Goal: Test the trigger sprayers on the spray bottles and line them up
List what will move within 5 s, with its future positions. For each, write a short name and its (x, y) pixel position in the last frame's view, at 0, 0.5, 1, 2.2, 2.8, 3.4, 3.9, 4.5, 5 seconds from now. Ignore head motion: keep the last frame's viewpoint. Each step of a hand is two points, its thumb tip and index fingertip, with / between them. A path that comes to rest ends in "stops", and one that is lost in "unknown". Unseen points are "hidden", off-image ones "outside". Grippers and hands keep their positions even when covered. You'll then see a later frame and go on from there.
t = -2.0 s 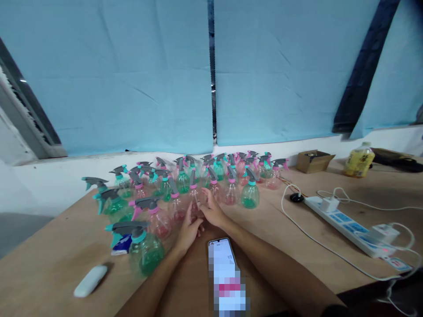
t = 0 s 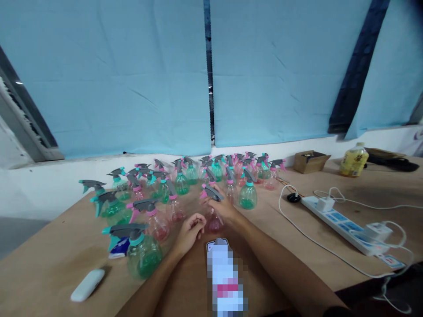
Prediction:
pink spray bottle with grey head: (214, 212) (215, 212) (215, 216) (214, 214) (209, 208) (198, 200) (193, 197) stops
pink spray bottle with grey head: (211, 178) (211, 178) (211, 178) (211, 178) (211, 178) (211, 178) (211, 178) (211, 191) (213, 198)
left hand: (205, 221)/(205, 225) (203, 221)/(202, 228) (202, 221)/(198, 229) (205, 222)/(203, 232) (206, 220)/(210, 228) (205, 221)/(208, 217) (202, 218)/(202, 209) (203, 218)/(200, 210) (203, 219)/(205, 219)
right hand: (208, 201)/(204, 192) (208, 203)/(205, 199) (208, 206)/(202, 203) (207, 204)/(201, 200) (208, 204)/(202, 200) (200, 208)/(201, 192) (212, 196)/(209, 186) (213, 198)/(208, 190) (211, 199)/(217, 186)

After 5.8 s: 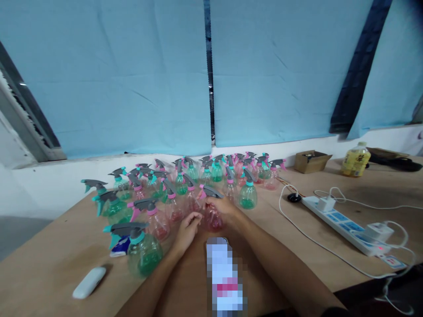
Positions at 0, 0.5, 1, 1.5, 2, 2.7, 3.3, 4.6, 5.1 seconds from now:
pink spray bottle with grey head: (213, 210) (215, 212) (214, 212) (214, 212) (214, 209) (212, 193) (209, 190) (208, 179) (208, 179)
pink spray bottle with grey head: (230, 188) (230, 188) (230, 188) (230, 188) (230, 188) (230, 188) (230, 188) (228, 190) (219, 208)
left hand: (201, 216)/(203, 220) (202, 217)/(201, 227) (203, 217)/(203, 227) stops
right hand: (206, 201)/(199, 198) (209, 203)/(203, 201) (209, 203)/(203, 201) (208, 203)/(202, 198) (208, 200)/(202, 193) (209, 196)/(215, 182) (211, 198)/(214, 185) (223, 187)/(231, 175) (212, 196)/(207, 192)

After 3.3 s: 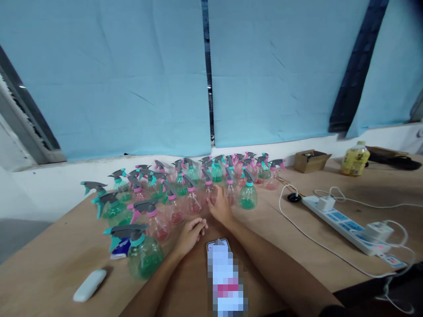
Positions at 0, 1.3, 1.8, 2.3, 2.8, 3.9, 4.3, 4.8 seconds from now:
pink spray bottle with grey head: (230, 189) (228, 190) (219, 209) (216, 211) (217, 211) (216, 211) (218, 209) (230, 191)
right hand: (211, 199)/(214, 185) (223, 187)/(231, 175) (212, 197)/(207, 193) (209, 201)/(206, 199) (210, 202)/(206, 201) (210, 202)/(204, 202) (213, 197)/(209, 193) (225, 193)/(230, 178)

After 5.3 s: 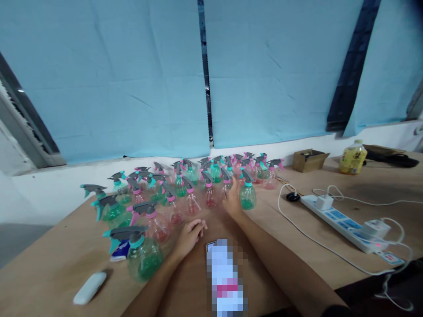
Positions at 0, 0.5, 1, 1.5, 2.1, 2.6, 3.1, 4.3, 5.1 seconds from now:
green spray bottle with grey head: (248, 193) (248, 193) (247, 194) (237, 203) (218, 212) (218, 213) (218, 213) (237, 204) (244, 192)
right hand: (225, 192)/(232, 177) (233, 184)/(240, 168) (245, 180)/(250, 173) (234, 191)/(232, 194) (213, 201)/(208, 199) (213, 202)/(207, 200) (213, 201)/(207, 200) (233, 193)/(231, 195) (242, 185)/(247, 175)

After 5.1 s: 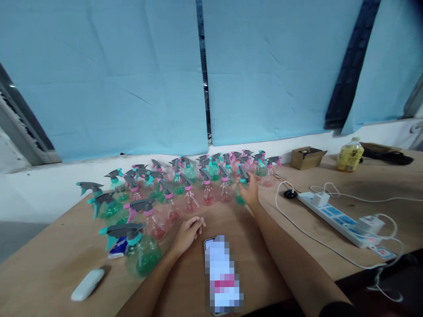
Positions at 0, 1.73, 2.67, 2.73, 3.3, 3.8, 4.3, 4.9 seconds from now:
green spray bottle with grey head: (141, 251) (207, 206) (212, 210) stops
left hand: (203, 219)/(204, 228) (195, 216)/(195, 224) (198, 216)/(198, 224) (198, 216)/(199, 225) (199, 217)/(200, 226) (200, 217)/(202, 226) stops
right hand: (240, 183)/(245, 173) (201, 180)/(206, 182) (206, 199)/(199, 197) (206, 199)/(199, 197) (207, 198)/(200, 197) (208, 198)/(201, 196) (208, 198)/(200, 195) (210, 188)/(210, 187)

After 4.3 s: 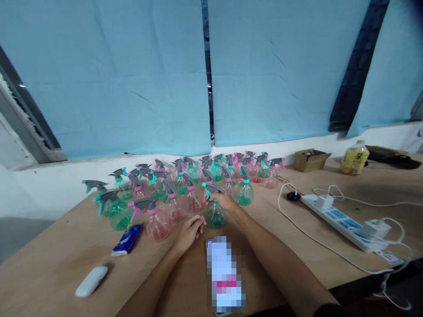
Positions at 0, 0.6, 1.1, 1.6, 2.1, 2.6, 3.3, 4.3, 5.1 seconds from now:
green spray bottle with grey head: (215, 210) (214, 209) (172, 216) (145, 250) stops
pink spray bottle with grey head: (157, 220) (157, 220) (157, 220) (157, 220) (157, 220) (157, 220) (212, 201) (214, 211) (214, 211)
left hand: (203, 217)/(204, 226) (204, 219)/(205, 228) (204, 220)/(206, 229) (208, 222)/(207, 228) (208, 221)/(207, 228) (201, 226)/(203, 228) (203, 224)/(203, 232) stops
right hand: (210, 198)/(203, 195) (213, 188)/(213, 187) (180, 199)/(178, 193) (134, 232)/(132, 224) (139, 220)/(139, 209) (154, 205)/(154, 201) (203, 185)/(203, 183) (208, 199)/(202, 197) (209, 199)/(203, 199)

